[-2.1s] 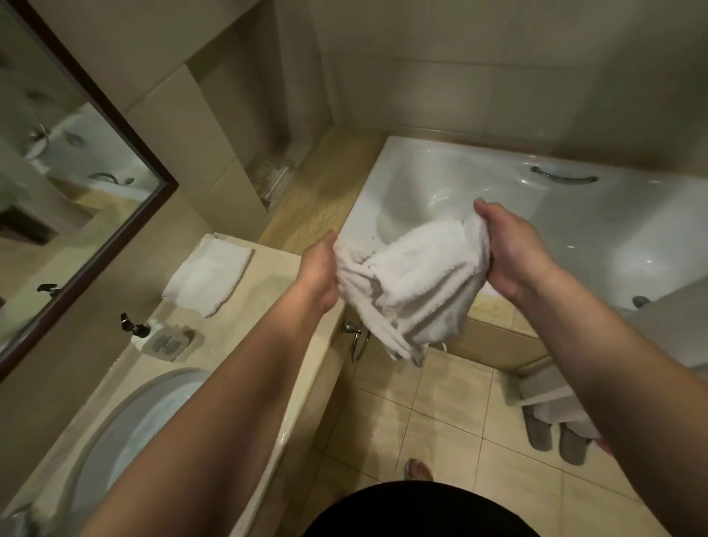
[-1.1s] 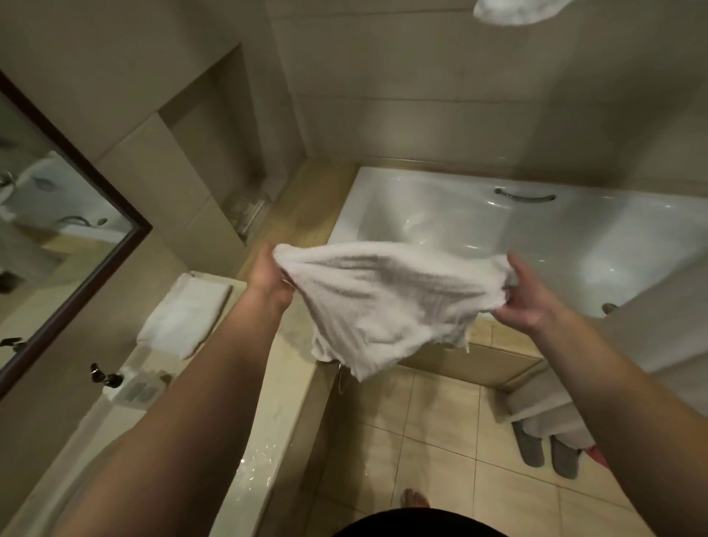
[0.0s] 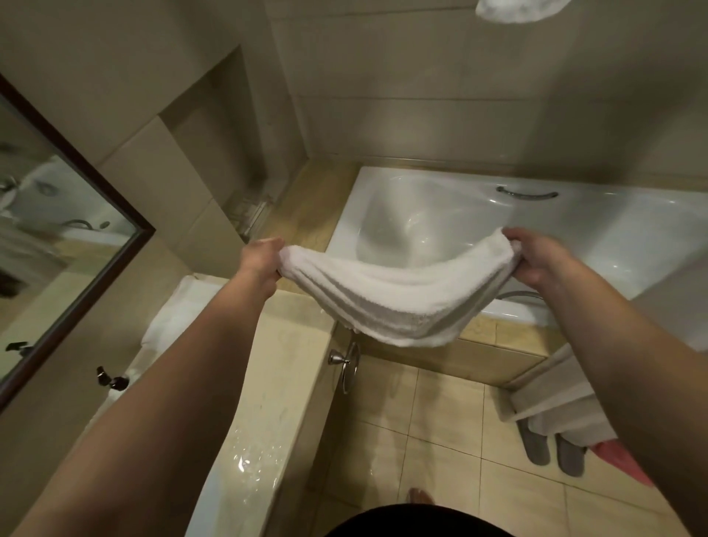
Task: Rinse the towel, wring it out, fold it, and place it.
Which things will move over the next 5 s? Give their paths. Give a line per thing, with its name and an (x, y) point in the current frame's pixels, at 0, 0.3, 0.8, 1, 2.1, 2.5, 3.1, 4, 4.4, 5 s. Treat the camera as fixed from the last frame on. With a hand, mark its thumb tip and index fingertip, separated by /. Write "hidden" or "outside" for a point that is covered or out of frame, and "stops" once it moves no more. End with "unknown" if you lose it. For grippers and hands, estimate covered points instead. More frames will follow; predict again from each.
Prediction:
plain white towel: (400, 297) (392, 301) (386, 282) (374, 277) (408, 272) (409, 276) (363, 263) (236, 269) (202, 268) (275, 371)
left hand: (284, 243)/(286, 243) (289, 253)/(290, 240) (288, 259)/(280, 241) (271, 242)/(265, 235) (419, 195)/(415, 209) (404, 214)/(410, 214) (338, 200)/(344, 206) (128, 258)/(131, 252) (114, 295)/(114, 286) (201, 376)/(205, 372)
right hand: (502, 235)/(503, 237) (506, 221)/(513, 210) (496, 243)/(482, 228) (490, 245)/(480, 238) (417, 198)/(412, 209) (432, 199)/(417, 212) (394, 270)/(407, 232) (249, 211)/(241, 214) (222, 240)/(210, 244) (277, 322)/(280, 333)

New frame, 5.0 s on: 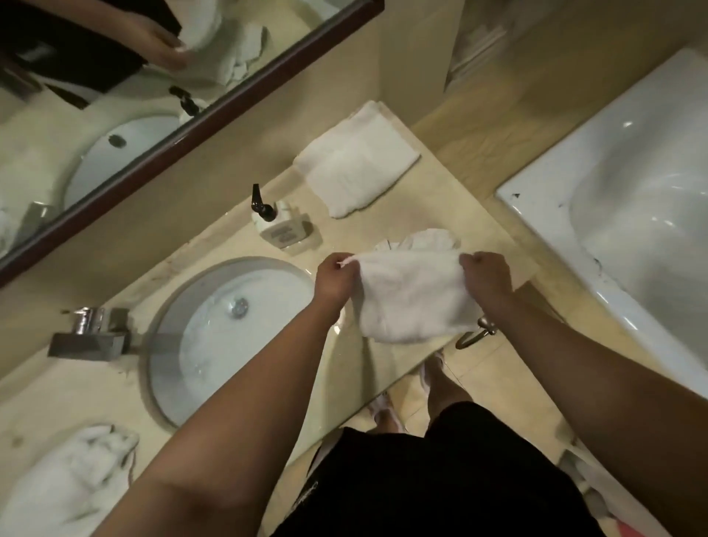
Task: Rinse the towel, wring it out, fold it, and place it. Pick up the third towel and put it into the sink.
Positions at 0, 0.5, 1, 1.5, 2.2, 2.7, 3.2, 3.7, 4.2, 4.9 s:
plain white towel: (414, 291) (416, 290) (416, 283) (354, 165) (352, 165) (351, 148) stops
white towel with purple flower: (72, 478) (72, 478) (72, 478) (72, 478) (72, 478) (72, 478) (72, 478) (72, 478) (72, 478) (86, 478)
left hand: (353, 264)/(358, 262) (395, 264)/(370, 281) (394, 260)/(381, 260) (330, 164)/(316, 171) (346, 176)/(335, 166) (326, 256)/(306, 241) (176, 489)/(147, 467) outside outside outside
right hand: (469, 258)/(467, 279) (430, 254)/(450, 267) (424, 240)/(437, 234) (367, 103)/(382, 108) (373, 174)/(368, 156) (348, 227)/(342, 206) (203, 433)/(191, 398) outside/(82, 527) outside outside/(85, 521)

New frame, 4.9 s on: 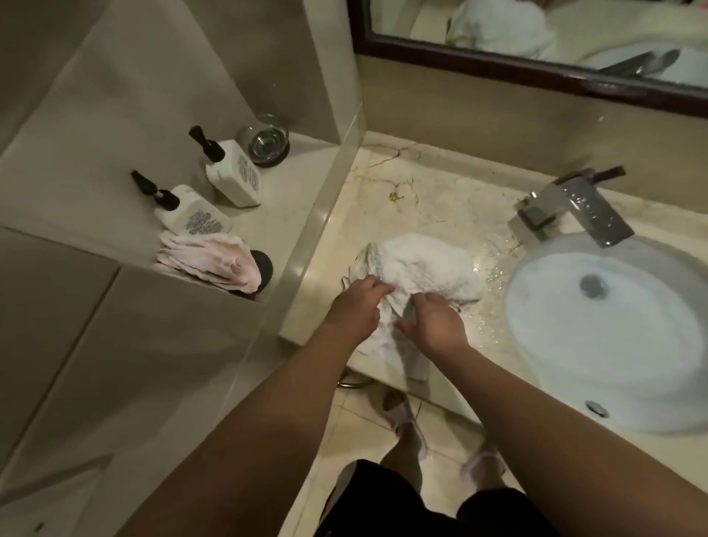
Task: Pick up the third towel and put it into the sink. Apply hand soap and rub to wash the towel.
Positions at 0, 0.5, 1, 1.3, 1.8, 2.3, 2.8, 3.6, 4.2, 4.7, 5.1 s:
white towel with purple flower: (418, 275) (408, 288) (441, 259) (446, 249) (425, 221) (456, 207) (508, 165) (702, 278) (605, 319) (571, 304) (571, 304)
left hand: (370, 309)/(389, 287) (394, 269)/(394, 265) (420, 236)/(412, 247) (427, 167)/(434, 164) (427, 112)/(429, 96) (430, 195)/(436, 201) (591, 49)/(598, 52) outside (663, 286)/(617, 260) (655, 344)/(620, 314) outside
right hand: (400, 319)/(416, 308) (429, 263)/(425, 266) (519, 190)/(516, 196) (522, 208)/(521, 211) (454, 154)/(451, 162) (581, 90)/(564, 106) (658, 151)/(638, 152) outside outside outside outside

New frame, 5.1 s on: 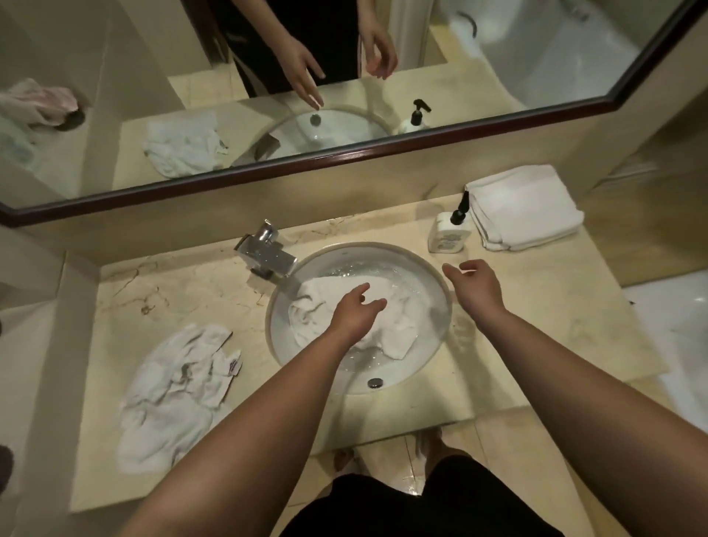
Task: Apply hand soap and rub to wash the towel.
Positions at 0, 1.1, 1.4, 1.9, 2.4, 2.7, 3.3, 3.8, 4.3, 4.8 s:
white soap bottle with black pump: (450, 231) (431, 260) (414, 275) (334, 331) (365, 329) (404, 315) (442, 247) (448, 219) stops
left hand: (384, 299)/(368, 283) (443, 277)/(421, 254) (426, 299)/(412, 294) (346, 354)/(334, 342) (377, 354)/(363, 342) (416, 336)/(401, 324) (439, 266)/(426, 245) (437, 236)/(435, 214) (396, 281)/(391, 269) (388, 283)/(390, 278)
right hand: (444, 262)/(459, 266) (429, 256)/(445, 218) (401, 280)/(421, 219) (317, 337)/(321, 281) (347, 330)/(355, 288) (388, 311)/(400, 273) (447, 235)/(449, 231) (448, 223)/(456, 211) (445, 262)/(441, 263) (408, 315)/(413, 314)

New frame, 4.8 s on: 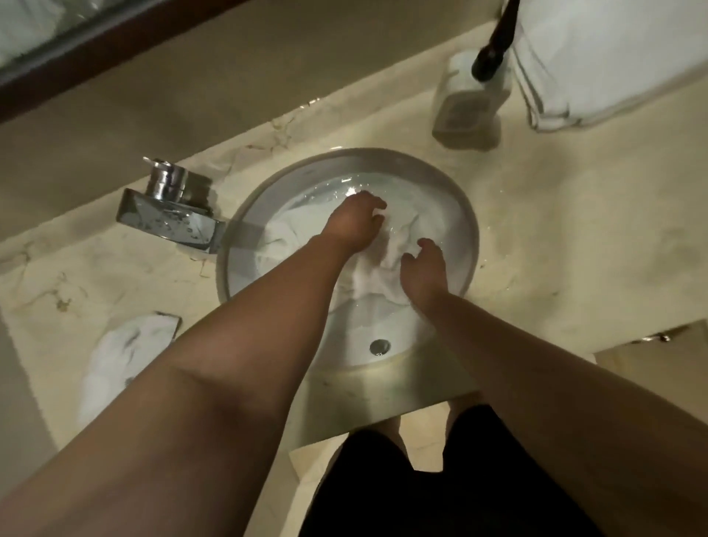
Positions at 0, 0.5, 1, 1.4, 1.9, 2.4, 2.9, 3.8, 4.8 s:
white towel with purple flower: (365, 260) (371, 268) (367, 252) (360, 260) (373, 257) (340, 253) (317, 275) (280, 275) (340, 260)
left hand: (378, 214)/(382, 202) (374, 241)/(369, 240) (355, 222)/(350, 232) (337, 245)/(341, 230) (283, 207)/(316, 221) (182, 231)/(228, 234) (79, 287)/(134, 289) outside/(15, 168) (285, 314)/(294, 313)
right hand: (412, 256)/(419, 247) (400, 254)/(396, 270) (387, 218)/(390, 203) (362, 195)/(360, 206) (374, 231)/(410, 232) (438, 279)/(439, 270) (414, 258)/(444, 278) (231, 255)/(263, 231) (200, 250)/(215, 272)

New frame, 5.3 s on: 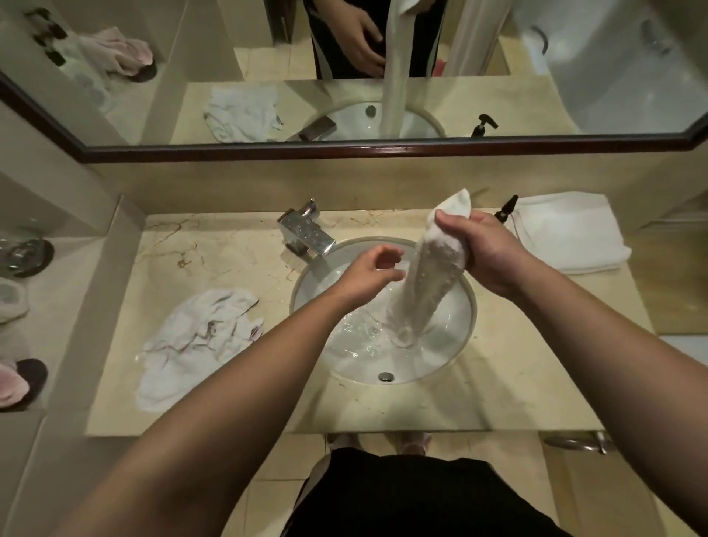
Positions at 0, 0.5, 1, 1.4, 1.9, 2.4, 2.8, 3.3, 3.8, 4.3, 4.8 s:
white towel with purple flower: (431, 271) (437, 262) (415, 278) (421, 268) (422, 256) (424, 266) (403, 283) (418, 290) (440, 288) (434, 288) (440, 268)
left hand: (400, 275)/(401, 262) (400, 291)/(392, 292) (423, 233)/(423, 238) (407, 272)/(401, 261) (390, 272)/(391, 269) (404, 248)/(413, 253) (366, 229)/(372, 234) (373, 262)/(378, 258) (416, 262)/(412, 264) (425, 256)/(429, 253) (445, 263)/(433, 267)
right hand: (432, 219)/(429, 231) (455, 195)/(452, 205) (421, 229)/(413, 247) (423, 225)/(414, 229) (442, 195)/(423, 203) (443, 209)/(432, 221) (453, 253)/(454, 267) (471, 266)/(463, 283) (460, 247)/(452, 253) (440, 265)/(430, 263) (432, 232)/(423, 230)

